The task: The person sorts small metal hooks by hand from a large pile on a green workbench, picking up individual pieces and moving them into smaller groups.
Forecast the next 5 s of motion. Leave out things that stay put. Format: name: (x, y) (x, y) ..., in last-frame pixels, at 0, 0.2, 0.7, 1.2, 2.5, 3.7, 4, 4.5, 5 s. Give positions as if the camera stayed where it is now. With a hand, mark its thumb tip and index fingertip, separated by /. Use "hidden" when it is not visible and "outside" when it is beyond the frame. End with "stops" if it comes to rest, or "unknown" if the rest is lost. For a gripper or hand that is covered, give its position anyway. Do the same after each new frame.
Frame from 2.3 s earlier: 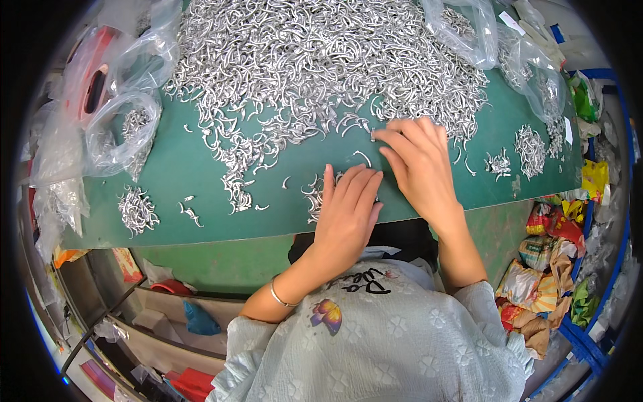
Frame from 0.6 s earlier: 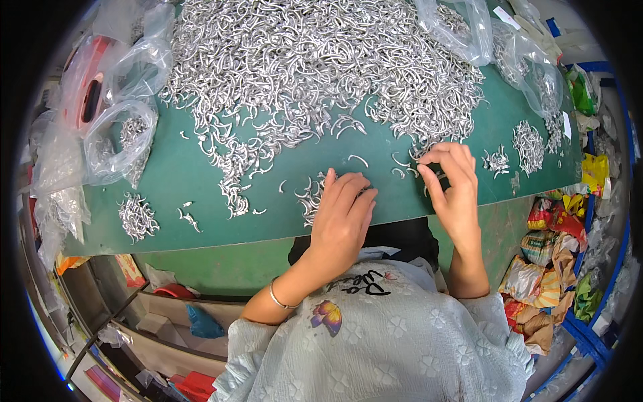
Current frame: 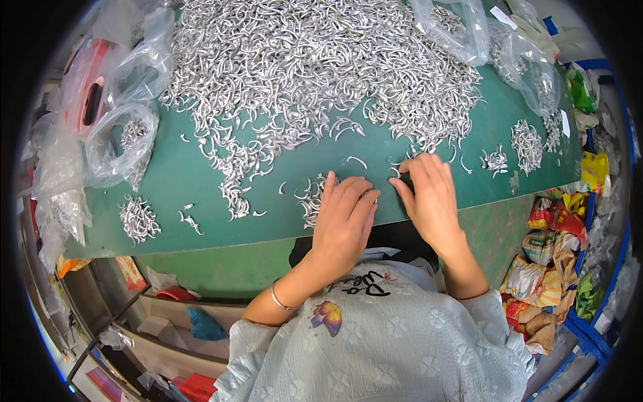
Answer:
small curved silver hook: (281, 188) (281, 188) (281, 188) (281, 188) (281, 188) (281, 188) (281, 188) (279, 187) (368, 230)
small pile of silver hooks: (313, 201) (313, 201) (313, 201) (313, 201) (313, 201) (319, 205) (322, 204) (328, 197) (328, 197)
left hand: (369, 208)/(377, 191) (367, 207)/(373, 190) (371, 209)/(377, 198) (378, 215)/(388, 202) (337, 227)/(361, 223) (346, 215)/(374, 220) (308, 246)/(311, 243) (277, 191)/(272, 185) (371, 235)/(376, 225)
right hand: (397, 179)/(403, 174) (379, 197)/(382, 188) (375, 154)/(381, 153) (363, 132)/(364, 124) (377, 191)/(378, 174) (335, 223)/(327, 176) (335, 235)/(320, 175) (345, 204)/(342, 171) (369, 232)/(369, 224)

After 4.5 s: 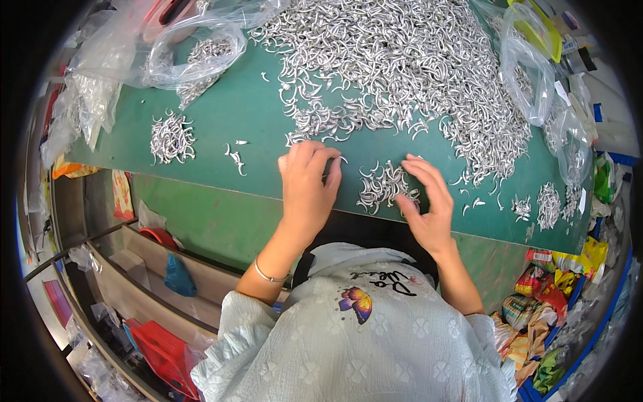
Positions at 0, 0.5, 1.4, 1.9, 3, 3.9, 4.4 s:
small curved silver hook: (344, 159) (416, 224) hidden hidden hidden hidden hidden
left hand: (335, 163)/(335, 155) (413, 231)/(419, 224) (371, 206)/(371, 188) (356, 210)/(360, 196) (312, 181)/(308, 162) (304, 179)/(303, 161) (307, 180)/(300, 167)
right hand: (394, 197)/(406, 166) (411, 228)/(416, 220) (389, 188)/(395, 170) (488, 203)/(491, 202) (468, 183)/(476, 175) (437, 192)/(444, 185) (379, 168)/(375, 151)

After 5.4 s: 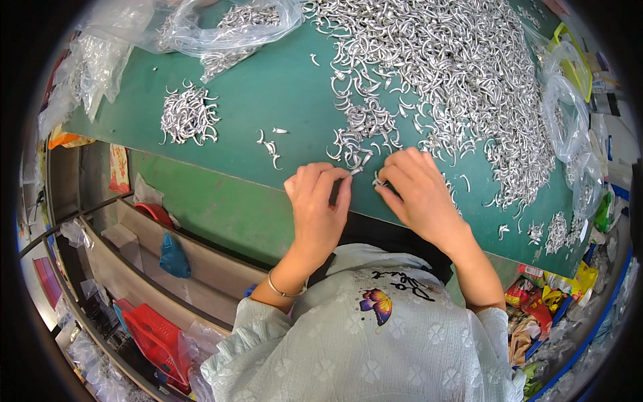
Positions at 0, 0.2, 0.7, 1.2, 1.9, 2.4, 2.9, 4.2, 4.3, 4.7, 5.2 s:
left hand: (343, 180)/(345, 173) (349, 185)/(346, 170) (371, 204)/(375, 190) (378, 208)/(382, 195) (368, 228)/(364, 210) (374, 215)/(387, 193) (375, 211)/(388, 197) stops
right hand: (384, 189)/(386, 180) (379, 199)/(381, 189) (390, 159)/(392, 154) (378, 157)/(380, 151) (378, 205)/(378, 180) (367, 169)/(364, 159) (392, 149)/(390, 139) (384, 158)/(388, 148) (383, 158)/(386, 147) (389, 154)/(391, 148) (399, 160)/(404, 156)

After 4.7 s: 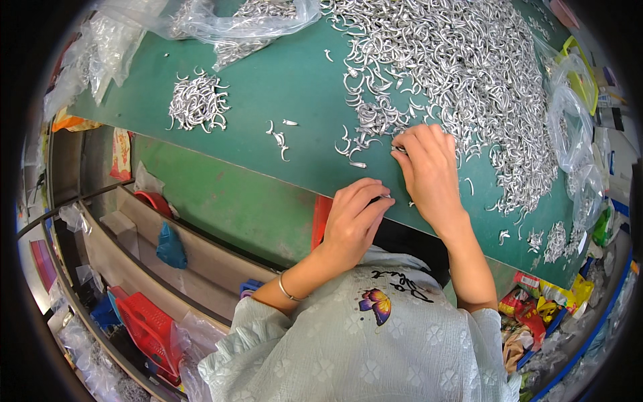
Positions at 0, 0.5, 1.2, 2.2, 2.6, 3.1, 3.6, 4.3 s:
small bunch of silver hooks: hidden hidden (388, 197) (368, 192) (363, 189) (361, 191) (376, 194) (382, 197)
left hand: (383, 209)/(391, 200) (383, 208)/(391, 200) (382, 206)/(389, 184) (364, 200)/(370, 180) (358, 196)/(369, 177) (357, 197)/(365, 180) (372, 202)/(381, 183) (379, 205)/(387, 185)
right hand: (395, 153)/(398, 147) (405, 160)/(410, 156) (415, 161)/(418, 155) (530, 241)/(534, 242) (537, 249)/(539, 249) (532, 242)/(535, 242) (457, 209)/(464, 207) (445, 204)/(450, 198)

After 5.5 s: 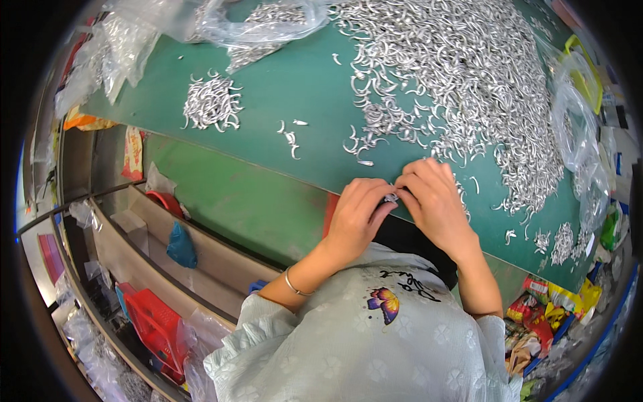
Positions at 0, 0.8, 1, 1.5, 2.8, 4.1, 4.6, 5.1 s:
small curved silver hook: (366, 163) (366, 162) (400, 165) hidden hidden hidden hidden hidden
right hand: (401, 193)/(404, 188) (383, 171)/(381, 158) (407, 171)/(409, 165) (377, 155)/(378, 149) (404, 169)/(411, 162) (412, 181)/(416, 174) (404, 167)/(409, 164) (404, 182)/(410, 173)

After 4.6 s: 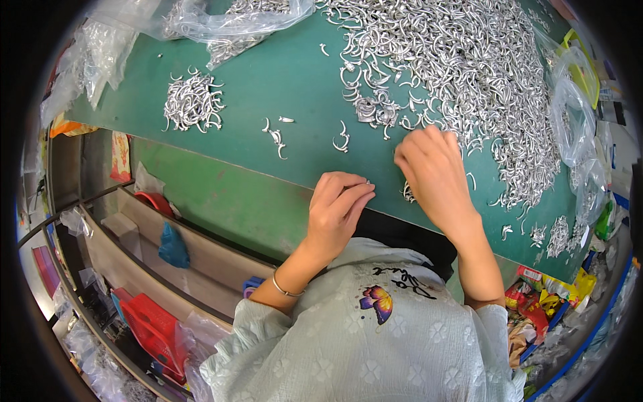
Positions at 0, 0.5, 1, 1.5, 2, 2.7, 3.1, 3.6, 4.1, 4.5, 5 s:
small bunch of silver hooks: hidden hidden hidden hidden (363, 187) (363, 182) (364, 211) (366, 239) (457, 241) (443, 257) (536, 211)
right hand: (398, 162)/(403, 159) (398, 177)/(405, 168) (414, 154)/(414, 140) (397, 136)/(404, 131) (377, 170)/(381, 167) (377, 177)/(377, 166) (362, 219)/(352, 206) (426, 236)/(431, 231) (482, 232)/(490, 226) (486, 260)/(491, 259) (531, 245)/(540, 239)

